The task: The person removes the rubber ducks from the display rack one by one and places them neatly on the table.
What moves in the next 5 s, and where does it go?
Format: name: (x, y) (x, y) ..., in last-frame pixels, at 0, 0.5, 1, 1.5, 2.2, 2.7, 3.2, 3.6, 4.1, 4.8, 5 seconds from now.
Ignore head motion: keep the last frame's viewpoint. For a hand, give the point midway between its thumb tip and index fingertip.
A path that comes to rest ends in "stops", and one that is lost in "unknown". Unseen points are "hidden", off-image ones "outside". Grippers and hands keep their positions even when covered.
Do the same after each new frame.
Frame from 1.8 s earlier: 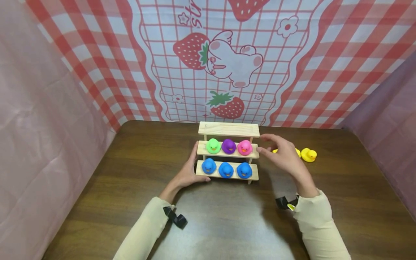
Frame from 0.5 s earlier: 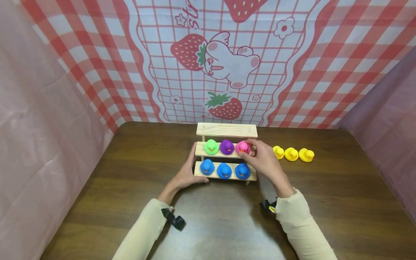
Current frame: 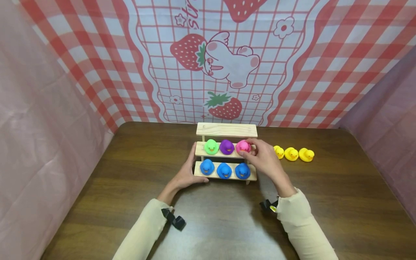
pink rubber duck: (244, 147) (247, 146) (259, 143) (271, 144) (282, 152) (283, 160) (281, 164) stops
right hand: (245, 147) (249, 146) (262, 144) (275, 145) (286, 153) (286, 160) (283, 163) (282, 165) (283, 165) (284, 163) (288, 160)

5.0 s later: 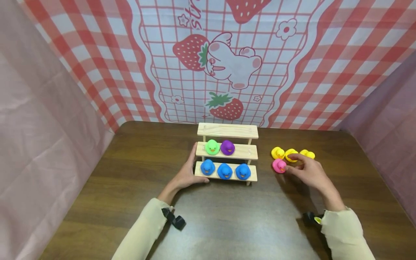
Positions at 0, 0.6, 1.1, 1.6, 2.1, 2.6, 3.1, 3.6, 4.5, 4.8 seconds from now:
right hand: (289, 162) (282, 148) (264, 141) (247, 139) (240, 141) (235, 144) (232, 146) (231, 147) (233, 146) (236, 146)

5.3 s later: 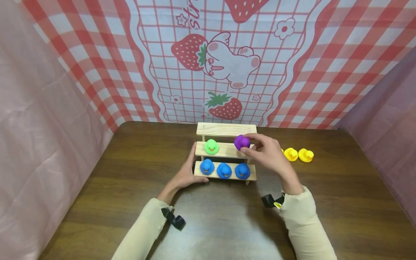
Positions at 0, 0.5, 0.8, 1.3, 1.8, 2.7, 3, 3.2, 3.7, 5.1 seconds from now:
purple rubber duck: (242, 143) (257, 142) (267, 143) (280, 146) (290, 151) (297, 162) (296, 164) (296, 165) stops
right hand: (246, 143) (261, 142) (271, 144) (285, 147) (295, 151) (300, 161) (300, 163) (299, 164) (297, 166) (297, 154)

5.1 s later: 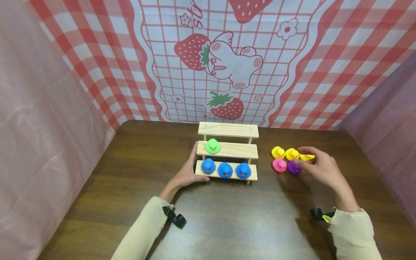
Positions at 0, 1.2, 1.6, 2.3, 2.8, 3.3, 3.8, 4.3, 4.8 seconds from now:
right hand: (298, 155) (248, 136) (237, 136) (223, 140) (218, 144) (216, 146) (216, 145) (218, 146) (224, 146)

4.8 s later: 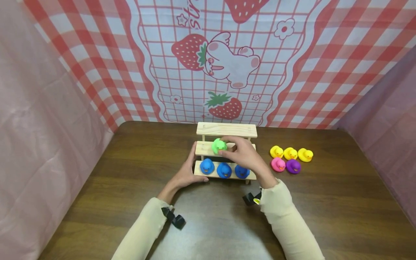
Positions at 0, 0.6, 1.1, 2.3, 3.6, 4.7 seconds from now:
green rubber duck: (219, 146) (230, 146) (239, 147) (263, 148) (301, 155) (311, 164)
right hand: (223, 146) (235, 146) (244, 147) (268, 149) (305, 155) (315, 163)

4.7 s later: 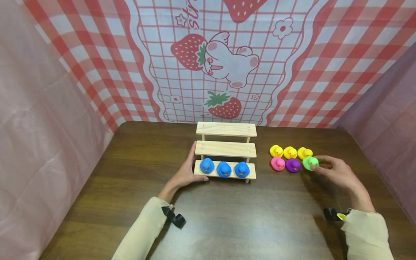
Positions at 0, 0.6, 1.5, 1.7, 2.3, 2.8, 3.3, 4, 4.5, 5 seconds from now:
right hand: (314, 162) (312, 165) (316, 159) (311, 155) (283, 153) (257, 162) (248, 167) (244, 170) stops

